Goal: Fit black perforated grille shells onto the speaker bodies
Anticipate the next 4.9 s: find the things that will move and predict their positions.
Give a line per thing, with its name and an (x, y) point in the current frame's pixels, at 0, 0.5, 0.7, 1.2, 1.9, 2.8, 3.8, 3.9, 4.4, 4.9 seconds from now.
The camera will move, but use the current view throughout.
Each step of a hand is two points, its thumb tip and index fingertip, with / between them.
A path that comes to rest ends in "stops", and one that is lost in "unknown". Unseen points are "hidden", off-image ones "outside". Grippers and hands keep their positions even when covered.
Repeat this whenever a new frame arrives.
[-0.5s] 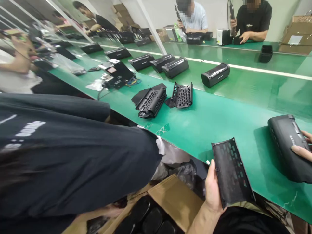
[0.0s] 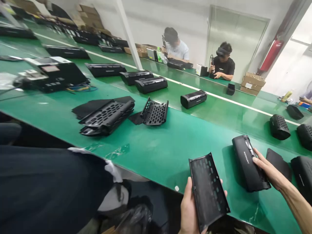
black perforated grille shell: (208, 190) (185, 205) (182, 209) (196, 186) (216, 188) hidden hidden hidden hidden hidden
black speaker body: (250, 162) (228, 168) (224, 168) (233, 162) (226, 172) (219, 158) (253, 183) (243, 172) (241, 169) (242, 175)
left hand: (193, 178)/(210, 172) (165, 191)/(196, 180) (162, 194)/(190, 180) (176, 181)/(200, 169) (202, 173)/(222, 157) (205, 161)/(210, 144) (201, 173)/(216, 160) (219, 190)/(210, 152) (219, 173)/(211, 150) (224, 189)/(211, 149)
right hand: (253, 155)/(252, 149) (232, 163)/(234, 152) (224, 165)/(229, 156) (233, 157)/(236, 139) (224, 172)/(222, 142) (227, 180)/(239, 155) (275, 169)/(258, 150) (264, 163)/(253, 151) (255, 179)/(251, 157) (258, 174)/(251, 161)

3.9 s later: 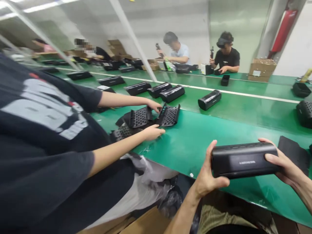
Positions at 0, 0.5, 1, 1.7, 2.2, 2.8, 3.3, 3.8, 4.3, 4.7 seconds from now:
black speaker body: (244, 160) (239, 158) (244, 164) (267, 126) (278, 107) stops
black perforated grille shell: (169, 115) (169, 115) (169, 115) (174, 120) (201, 138) (257, 176) (257, 176) (257, 176) (257, 176) (250, 176)
black mesh fabric sheet: (294, 153) (294, 153) (294, 153) (294, 153) (294, 153) (291, 152) (295, 143) outside (259, 162) (252, 172)
left hand: (219, 174)/(214, 143) (221, 161)/(216, 142) (225, 174)/(217, 141) (170, 127)/(169, 130) unknown
right hand: (268, 152)/(261, 140) (259, 167)/(259, 147) (264, 162)/(259, 151) unknown

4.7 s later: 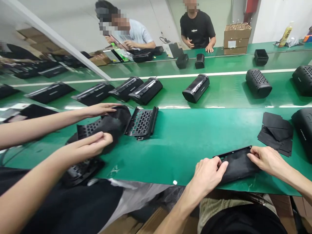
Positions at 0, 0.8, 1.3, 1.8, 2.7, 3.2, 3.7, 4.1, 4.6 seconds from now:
black perforated grille shell: (236, 166) (236, 170) (238, 173) (238, 174) (236, 173) (235, 173) (235, 173) (234, 173) (229, 172)
black mesh fabric sheet: (237, 164) (235, 171) (237, 174) (237, 175) (235, 175) (234, 175) (234, 175) (233, 175) (227, 173)
left hand: (224, 161)/(219, 172) (215, 157)/(212, 160) (217, 166)/(214, 164) (216, 168)/(213, 164) (215, 168)/(213, 164) (214, 170)/(211, 162) (215, 177)/(211, 162) (212, 177)/(210, 161) (199, 165)/(207, 159)
right hand: (249, 155)/(257, 160) (247, 154)/(246, 152) (252, 157)/(249, 155) (251, 158)/(250, 160) (249, 163)/(248, 158) (250, 164)/(246, 156) (252, 163)/(248, 154) (251, 160)/(248, 154) (248, 158)/(246, 156)

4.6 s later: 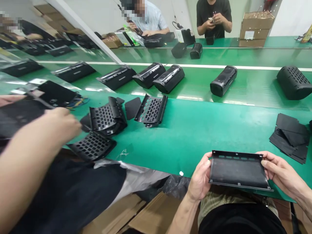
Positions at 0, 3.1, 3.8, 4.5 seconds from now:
black speaker body: hidden (237, 137) (245, 130) (251, 124)
left hand: (208, 159)/(216, 154) (205, 146)/(236, 132) (196, 147)/(194, 110) (223, 144)/(239, 142)

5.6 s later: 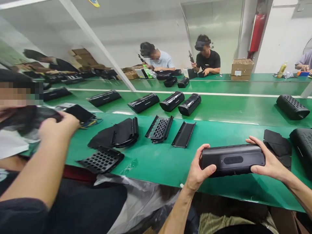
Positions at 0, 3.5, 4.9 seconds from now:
black speaker body: (233, 160) (264, 107) (264, 107)
black mesh-lined grille shell: (184, 134) (205, 142) (221, 175)
left hand: (214, 168)/(208, 147) (192, 136)/(194, 140) (206, 165)/(216, 160)

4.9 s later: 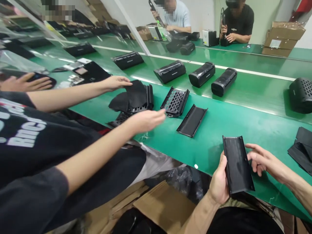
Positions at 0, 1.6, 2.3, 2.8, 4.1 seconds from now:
black mesh-lined grille shell: (238, 165) (230, 156) (247, 167) hidden hidden
black speaker body: hidden (283, 140) (266, 155) (253, 147) (260, 137)
left hand: (226, 153)/(233, 148) (212, 150)/(236, 145) (244, 163)/(248, 131) (240, 155)/(243, 125) (239, 151)/(248, 135)
right hand: (248, 153)/(244, 146) (294, 134)/(271, 125) (257, 151)/(254, 113) (251, 146)/(248, 111) unknown

